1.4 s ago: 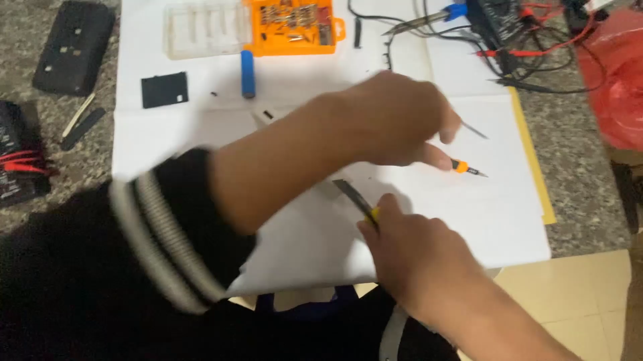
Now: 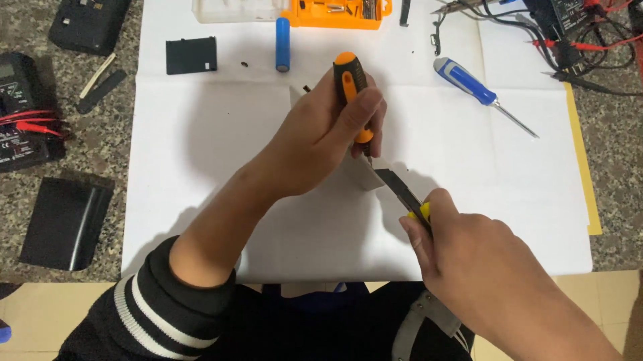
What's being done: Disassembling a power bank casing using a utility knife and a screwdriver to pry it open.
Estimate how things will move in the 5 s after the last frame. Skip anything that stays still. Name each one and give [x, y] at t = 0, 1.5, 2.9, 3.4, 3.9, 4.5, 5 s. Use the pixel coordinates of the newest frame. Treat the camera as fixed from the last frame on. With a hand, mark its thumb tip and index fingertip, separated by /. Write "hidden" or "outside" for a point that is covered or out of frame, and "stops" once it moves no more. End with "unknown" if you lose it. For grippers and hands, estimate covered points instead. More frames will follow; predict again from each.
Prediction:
orange and black screwdriver: [355, 103] [383, 100] [360, 96] [366, 100] [370, 94] stops
left hand: [376, 92]/[371, 118] [415, 93]/[379, 100] [387, 87]/[367, 87] [395, 91]/[372, 90] [399, 92]/[376, 87] [402, 83]/[379, 89] [403, 87]/[381, 88]
right hand: [408, 225]/[440, 232] [406, 229]/[441, 230] [407, 224]/[440, 239] [402, 228]/[436, 237] [406, 225]/[436, 241] [407, 221]/[447, 247] [407, 222]/[449, 248]

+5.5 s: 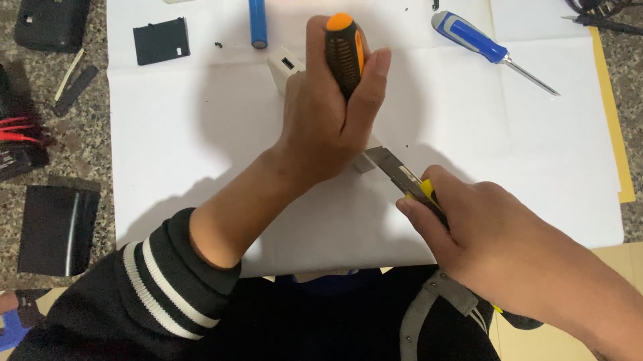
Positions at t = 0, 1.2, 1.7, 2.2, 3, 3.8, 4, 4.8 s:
white power bank: [323, 110] [328, 106] [330, 116] [349, 113] [382, 120] [378, 113] [376, 122] [370, 139]
orange and black screwdriver: [347, 68] [340, 90] [343, 112] [343, 117] [363, 131] [338, 135] [331, 124] [314, 90]
yellow and black utility knife: [436, 206] [462, 180] [406, 162] [405, 168] [405, 194] [410, 88] [416, 102] [421, 153]
left hand: [381, 58]/[356, 55] [379, 75]/[354, 64] [388, 107]/[362, 102] [367, 124]/[380, 140] [378, 144]/[379, 156] [355, 137]/[348, 136] [342, 126]/[354, 125] [325, 104]/[339, 109]
right hand: [404, 201]/[449, 230] [389, 195]/[423, 153] [361, 172]/[384, 152] [344, 149]/[386, 170] [355, 191]/[389, 187] [362, 157]/[377, 85] [348, 153]/[394, 94] [354, 149]/[403, 134]

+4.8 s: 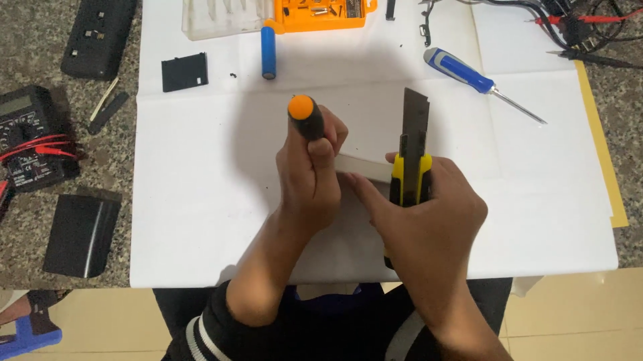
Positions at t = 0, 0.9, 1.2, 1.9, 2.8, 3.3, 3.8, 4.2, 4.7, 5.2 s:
white power bank: [362, 167] [375, 187] [356, 200] [327, 177] [327, 177] [328, 178] [330, 173] [332, 176] stops
orange and black screwdriver: [310, 125] [326, 107] [303, 117] [293, 79] [305, 78] [308, 72] [308, 72] [307, 73] [307, 72] [311, 69]
yellow and black utility knife: [410, 180] [446, 230] [424, 261] [418, 230] [398, 230] [390, 228] [396, 229] [401, 231] [403, 228] [412, 214]
left hand: [319, 138]/[334, 141] [335, 124]/[347, 132] [310, 131]/[327, 145] [298, 100]/[321, 107] [301, 94]/[328, 105] [307, 93]/[332, 100] [308, 93]/[331, 103] [309, 95]/[331, 106] [308, 94]/[330, 107] [311, 96]/[333, 100]
right hand: [349, 176]/[394, 163] [395, 217]/[413, 205] [370, 243]/[387, 217] [404, 255]/[414, 175] [408, 253]/[380, 178] [401, 240]/[369, 183] [408, 243]/[369, 187] [395, 258]/[382, 188] [403, 248]/[386, 178] [406, 238]/[402, 172]

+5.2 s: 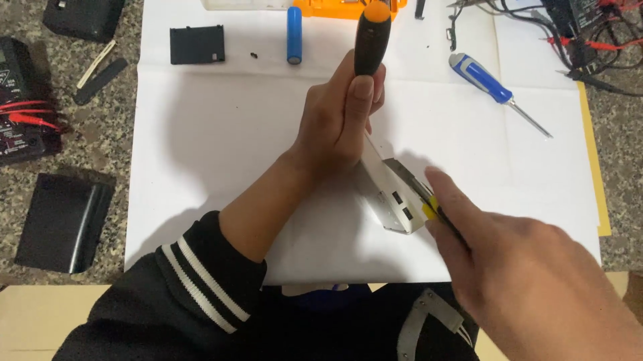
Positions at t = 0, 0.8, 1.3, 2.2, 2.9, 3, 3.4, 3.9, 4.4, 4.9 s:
yellow and black utility knife: [440, 214] [436, 217] [436, 222] [439, 227] [442, 236] [442, 238] [446, 247] [447, 250] [449, 254] [453, 266]
right hand: [435, 237]/[430, 171] [424, 234]/[462, 235] [422, 243]/[459, 243] [425, 245]/[461, 248] [430, 254]/[464, 254] [428, 254]/[463, 258] [433, 264]/[467, 264] [434, 268]/[470, 268] [434, 274]/[473, 275] [435, 284]/[474, 281]

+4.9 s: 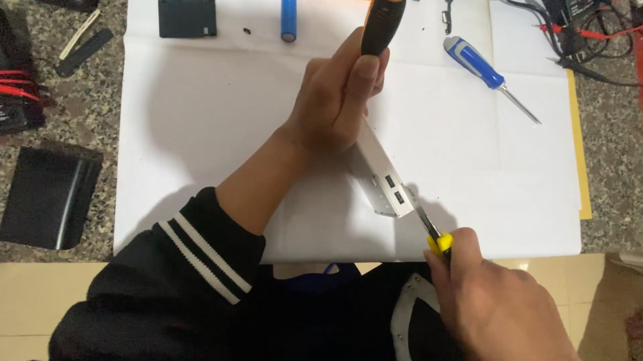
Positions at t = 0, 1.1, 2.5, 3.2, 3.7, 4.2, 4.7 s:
white power bank: [369, 158] [370, 159] [375, 159] [373, 157] [372, 155] [365, 139] [359, 125]
orange and black screwdriver: [377, 36] [382, 42] [380, 49] [380, 46] [381, 46] [352, 28] [326, 17]
yellow and black utility knife: [444, 248] [443, 249] [438, 250] [445, 247] [448, 245] [444, 222] [452, 201]
left hand: [372, 63]/[382, 77] [376, 64]/[384, 77] [375, 66]/[383, 80] [373, 66]/[379, 82] [374, 67]/[380, 81] [357, 52]/[369, 58] [332, 40]/[347, 49]
right hand: [426, 265]/[464, 262] [427, 263]/[458, 258] [454, 259]/[464, 271] [427, 265]/[465, 260] [430, 261]/[464, 253] [429, 238]/[460, 234] [433, 216]/[459, 191]

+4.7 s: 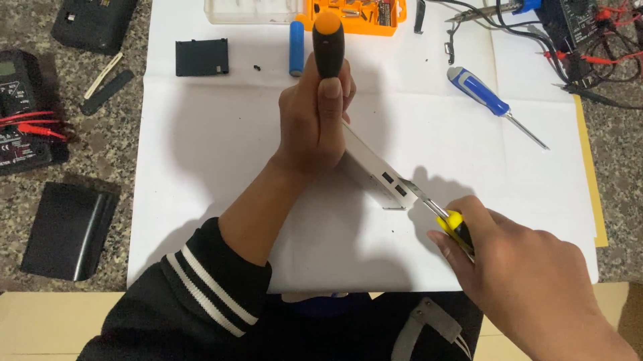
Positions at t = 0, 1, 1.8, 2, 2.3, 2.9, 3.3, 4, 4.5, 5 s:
yellow and black utility knife: [458, 228] [456, 226] [450, 226] [450, 227] [456, 232] [496, 173] [481, 168] stops
blue and grey screwdriver: [497, 106] [497, 106] [497, 106] [497, 106] [497, 106] [497, 106] [499, 99] [497, 143] [480, 146] [484, 133]
right hand: [439, 242]/[465, 218] [443, 239]/[478, 231] [494, 249]/[482, 234] [492, 248]/[481, 236] [437, 242]/[460, 226] [475, 180]/[512, 180] [479, 100]/[497, 77] [603, 115]/[590, 154] [581, 95]/[564, 122] [569, 73]/[552, 111]

